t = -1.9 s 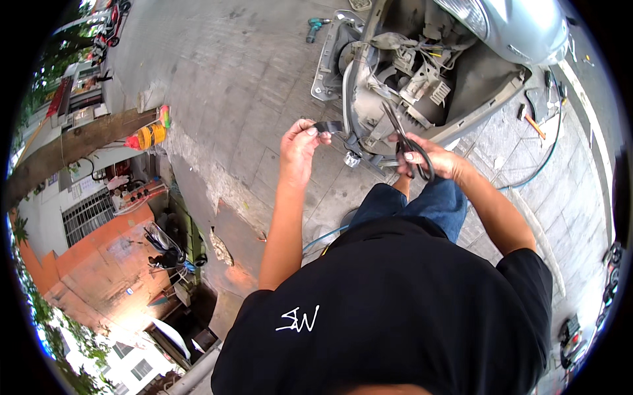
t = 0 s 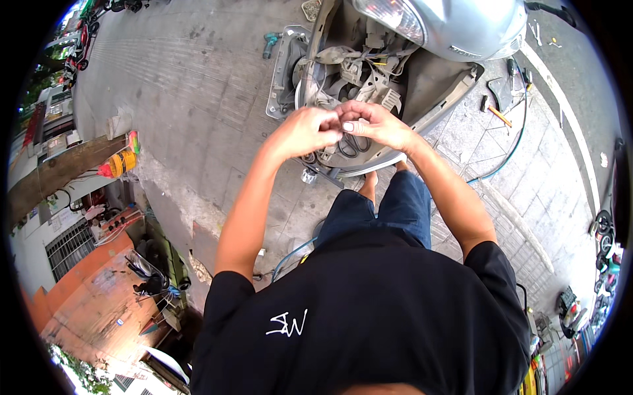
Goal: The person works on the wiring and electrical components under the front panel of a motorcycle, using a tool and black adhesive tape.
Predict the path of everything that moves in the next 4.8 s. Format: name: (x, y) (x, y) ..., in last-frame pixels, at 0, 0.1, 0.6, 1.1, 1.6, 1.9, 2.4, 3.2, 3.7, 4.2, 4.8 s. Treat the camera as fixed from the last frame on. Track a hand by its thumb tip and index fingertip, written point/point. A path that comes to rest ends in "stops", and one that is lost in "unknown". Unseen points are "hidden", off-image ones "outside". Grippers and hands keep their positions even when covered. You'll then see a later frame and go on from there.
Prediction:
short strip of black tape: (340, 122) (363, 111) (398, 76) (380, 68) (384, 69) (383, 68) (390, 66) (380, 65) (387, 67) stops
left hand: (336, 137)/(331, 133) (357, 115)/(355, 114) (383, 71)/(378, 61) (378, 66)/(373, 63) (379, 67)/(376, 62) (381, 71)/(379, 64) (384, 63)/(380, 63) (377, 67)/(377, 60) (386, 66)/(379, 62) (384, 66)/(378, 64) (387, 75)/(382, 62)
right hand: (347, 122)/(342, 118) (368, 116)/(364, 117) (399, 74)/(401, 78) (385, 67)/(383, 66) (387, 67)/(388, 70) (385, 60)/(388, 62) (406, 57)/(400, 58) (383, 61)/(389, 68) (389, 63)/(380, 69) (391, 69)/(391, 71) (392, 66)/(395, 70)

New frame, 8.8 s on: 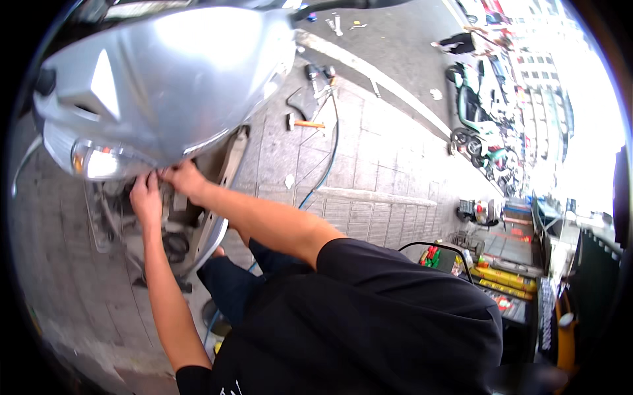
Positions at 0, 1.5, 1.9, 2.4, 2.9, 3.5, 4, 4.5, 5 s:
roll of black tape: (147, 283) (147, 283) (147, 283) (147, 283) (150, 277) (139, 273) (148, 284) (139, 277) (141, 284)
left hand: (154, 171)/(152, 169) (150, 185)/(150, 180) (149, 162)/(153, 160) (154, 168)/(151, 163) (146, 275)/(141, 271) (138, 262)/(139, 258) (144, 278)/(139, 253) (122, 255)/(132, 243) (117, 258)/(136, 248)
right hand: (160, 172)/(159, 167) (159, 162)/(161, 165) (164, 146)/(165, 145) (168, 142)/(169, 141) (178, 254)/(180, 251) (156, 288)/(148, 274) (157, 264)/(152, 263) (158, 284)/(140, 261) (153, 281)/(146, 264)

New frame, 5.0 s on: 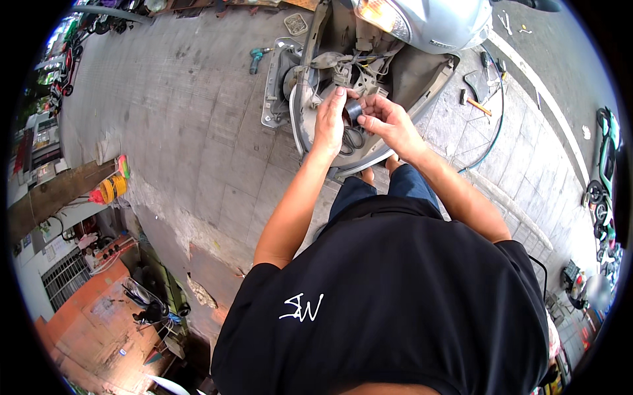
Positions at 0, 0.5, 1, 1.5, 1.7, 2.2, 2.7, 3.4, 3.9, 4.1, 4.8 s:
roll of black tape: (352, 113) (362, 135) (359, 134) (358, 130) (357, 130) (358, 132) (346, 125) (318, 123) (362, 121) (374, 96) (387, 65)
left hand: (338, 89)/(353, 95) (358, 106)/(358, 121) (352, 109)/(357, 124) (352, 105)/(360, 119) (349, 106)/(355, 126) (354, 112)/(356, 133) (337, 97)/(345, 108) (320, 131)/(313, 123) (353, 132)/(347, 128) (365, 108)/(362, 104) (303, 75)/(297, 66)
right hand: (360, 120)/(358, 108) (371, 133)/(372, 125) (368, 134)/(365, 123) (369, 125)/(367, 115) (367, 130)/(369, 121) (368, 126)/(367, 115) (356, 124)/(358, 118) (335, 125)/(340, 120) (375, 102)/(377, 107) (375, 101)/(365, 104) (372, 54)/(381, 59)

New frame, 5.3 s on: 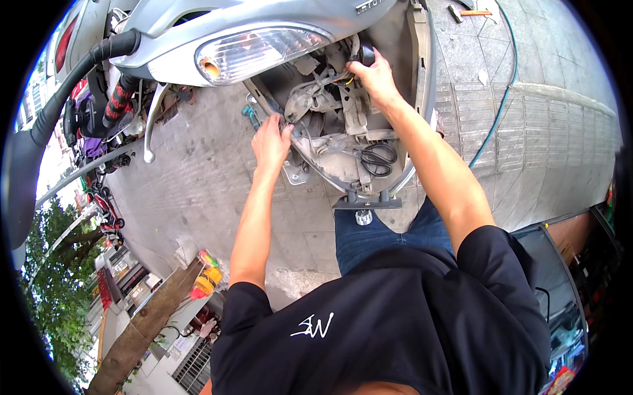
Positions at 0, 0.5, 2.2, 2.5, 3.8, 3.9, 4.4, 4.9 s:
roll of black tape: (366, 55) (368, 57) (346, 94) (345, 94) (345, 91) (341, 95) (335, 98) (340, 107)
left hand: (289, 126)/(281, 119) (341, 89)/(328, 76) (325, 92)/(322, 66) (324, 92)/(320, 65) (322, 92)/(319, 67) (321, 94)/(318, 66) (323, 94)/(319, 84) (328, 90)/(322, 83)
right hand: (349, 65)/(363, 48) (350, 67)/(355, 56) (336, 95)/(335, 87) (335, 96)/(334, 88) (335, 96)/(334, 91) (335, 98)/(334, 91) (335, 103)/(333, 96) (346, 115)/(345, 109)

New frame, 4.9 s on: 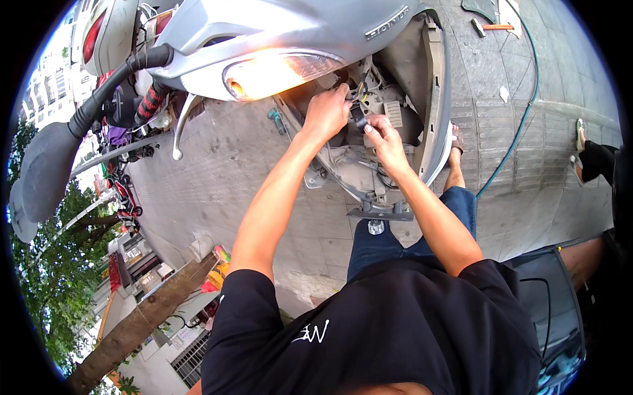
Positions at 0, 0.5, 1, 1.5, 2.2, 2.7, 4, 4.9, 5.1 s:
roll of black tape: (360, 119) (360, 81) (355, 86) (346, 87) (344, 91) (343, 93) hidden (354, 81) (351, 82)
left hand: (349, 103)/(343, 96) (349, 105)/(344, 91) (352, 98)/(342, 90) (347, 95)/(338, 85) (353, 106)/(336, 86) (354, 105)/(336, 87) (354, 102)/(349, 101) (359, 91)/(350, 104) (357, 89)/(348, 103)
right hand: (365, 128)/(365, 122) (358, 84)/(358, 81) (371, 86)/(374, 84) (356, 97)/(352, 89) (356, 106)/(349, 97) (359, 103)/(362, 94) (351, 96)/(354, 73) (376, 87)/(375, 75) (372, 94)/(367, 82)

